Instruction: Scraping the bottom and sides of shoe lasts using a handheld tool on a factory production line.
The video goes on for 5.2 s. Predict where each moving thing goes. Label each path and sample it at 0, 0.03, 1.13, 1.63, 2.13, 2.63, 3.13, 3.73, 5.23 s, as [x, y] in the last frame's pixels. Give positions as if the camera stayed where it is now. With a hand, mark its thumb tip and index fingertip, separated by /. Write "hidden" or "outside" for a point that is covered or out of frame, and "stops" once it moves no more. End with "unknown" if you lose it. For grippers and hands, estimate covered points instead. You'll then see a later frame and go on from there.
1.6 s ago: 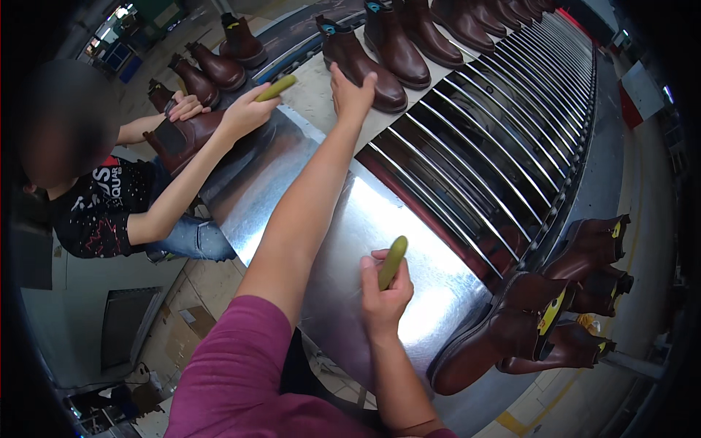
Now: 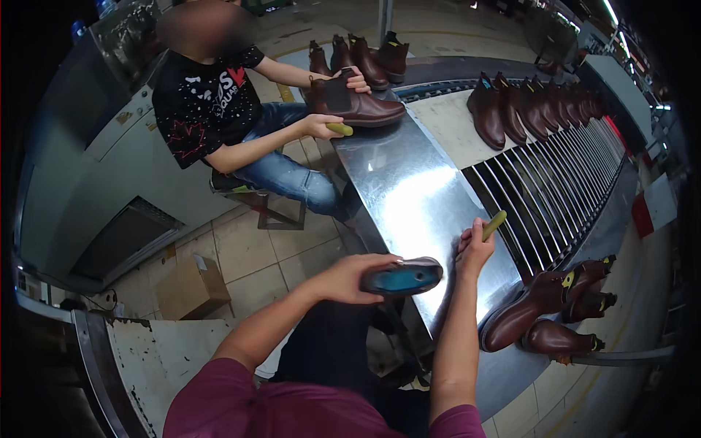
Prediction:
brown leather boot with blue last inside: [401, 277] [403, 277] [406, 274] [412, 273] [392, 272] [399, 271] [396, 269] [379, 265] [383, 271]
yellow-green handheld scraper tool: [489, 230] [489, 229] [483, 274] [487, 274] [483, 275] [482, 274] [480, 273] [478, 282] [493, 292]
left hand: [381, 299]/[393, 257] [384, 298]/[397, 255] [399, 294]/[406, 250] [405, 294]/[410, 251] [423, 165]/[403, 126] [388, 295]/[397, 247] [402, 292]/[399, 250] [367, 287]/[382, 252] [398, 287]/[394, 255]
right hand: [480, 219]/[479, 222] [480, 220]/[479, 222] [475, 262]/[475, 259] [482, 263]/[485, 257] [477, 263]/[478, 258] [476, 262]/[476, 256] [478, 262]/[478, 257] [482, 265]/[486, 257] [501, 275]/[481, 275]

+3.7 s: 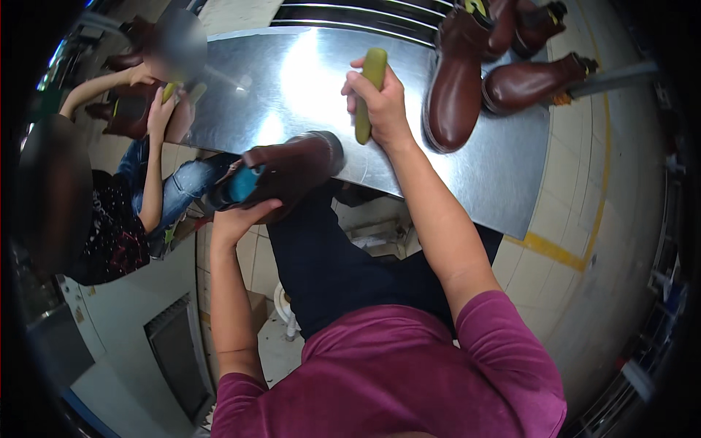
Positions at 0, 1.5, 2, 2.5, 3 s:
yellow-green handheld scraper tool: [369, 94] [376, 92] [360, 102] [328, 116] [332, 169]
left hand: [278, 207]/[258, 167] [287, 184]/[262, 160] [291, 186]/[271, 170] [284, 182]/[269, 167] [284, 182]/[273, 171]
right hand: [350, 76]/[353, 66] [364, 67]/[345, 90] [369, 81]/[341, 94] [321, 109]/[314, 114] [305, 166]/[308, 167]

